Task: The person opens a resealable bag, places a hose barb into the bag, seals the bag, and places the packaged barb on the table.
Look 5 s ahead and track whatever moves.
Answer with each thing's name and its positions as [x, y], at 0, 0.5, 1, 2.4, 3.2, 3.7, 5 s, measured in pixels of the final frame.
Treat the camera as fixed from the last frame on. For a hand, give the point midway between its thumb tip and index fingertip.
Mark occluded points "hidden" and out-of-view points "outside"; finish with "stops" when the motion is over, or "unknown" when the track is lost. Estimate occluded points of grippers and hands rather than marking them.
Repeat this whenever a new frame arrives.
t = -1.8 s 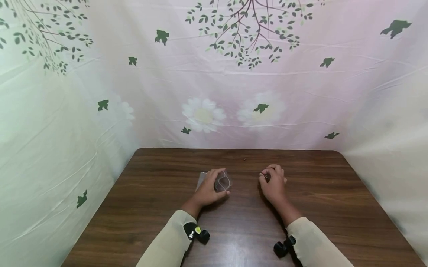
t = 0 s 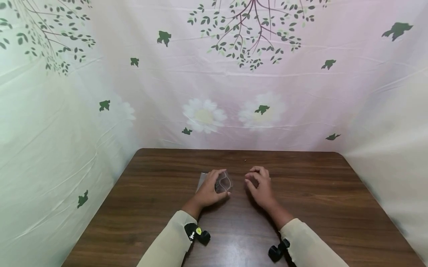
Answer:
small metal hose barb: [266, 178] [266, 178] [266, 179] [264, 179] [246, 180] [233, 182] hidden
right hand: [249, 180] [262, 179] [271, 180] [271, 183] [250, 183] [237, 185] [253, 179]

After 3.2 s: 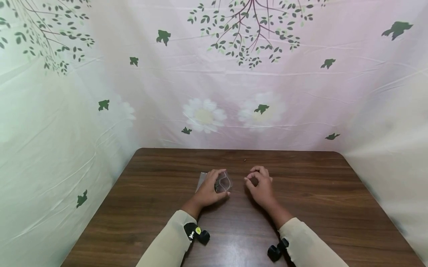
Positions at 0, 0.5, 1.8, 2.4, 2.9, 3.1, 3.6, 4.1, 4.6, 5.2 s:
small metal hose barb: [245, 178] [233, 180] hidden hidden hidden hidden hidden hidden hidden hidden
small metal hose barb: [266, 176] [266, 176] [266, 176] [266, 176] [266, 176] [266, 176] [265, 177] [262, 176] [254, 173] [238, 176]
right hand: [250, 182] [237, 183] [252, 178] [262, 176] [268, 177] [269, 178] [269, 179] [267, 178] [259, 176] [242, 178]

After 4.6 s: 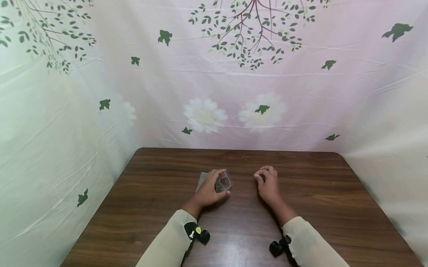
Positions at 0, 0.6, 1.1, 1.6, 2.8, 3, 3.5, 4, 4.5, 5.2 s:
small metal hose barb: [255, 174] [239, 177] [230, 179] hidden hidden hidden hidden hidden hidden hidden
right hand: [259, 177] [242, 179] [233, 182] [236, 178] [251, 163] [252, 162] [248, 161] [248, 161] [247, 162] [250, 164]

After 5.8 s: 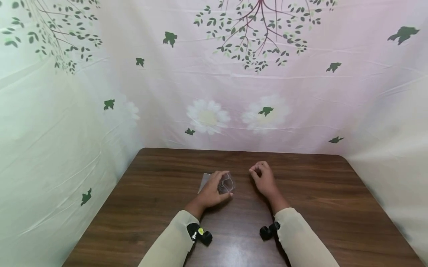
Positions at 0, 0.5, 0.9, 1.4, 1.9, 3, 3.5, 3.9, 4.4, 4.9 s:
clear resealable plastic bag: [223, 183] [223, 184] [222, 184] [222, 184] [221, 181] [223, 171] [229, 171] [229, 172] [230, 179] [235, 183]
small metal hose barb: [250, 170] [243, 176] [235, 180] hidden hidden hidden hidden hidden hidden hidden
left hand: [234, 184] [234, 184] [234, 184] [234, 184] [232, 179] [230, 164] [234, 165] [235, 167] [231, 167] [231, 171]
right hand: [254, 172] [246, 179] [239, 182] [237, 182] [242, 177] [246, 170] [243, 171] [242, 173] [247, 172] [251, 172]

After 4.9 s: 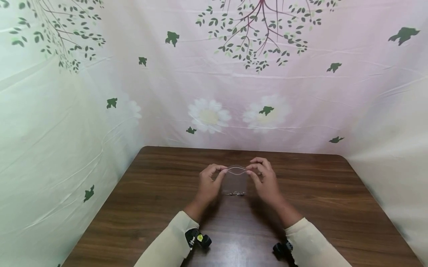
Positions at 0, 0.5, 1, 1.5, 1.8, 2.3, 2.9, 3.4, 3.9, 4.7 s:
left hand: [231, 171] [230, 171] [234, 173] [236, 173] [239, 175] [240, 175] [242, 177] [239, 177] [232, 184] [231, 190]
right hand: [251, 172] [252, 173] [250, 174] [251, 175] [247, 176] [247, 176] [245, 177] [248, 178] [250, 185] [254, 193]

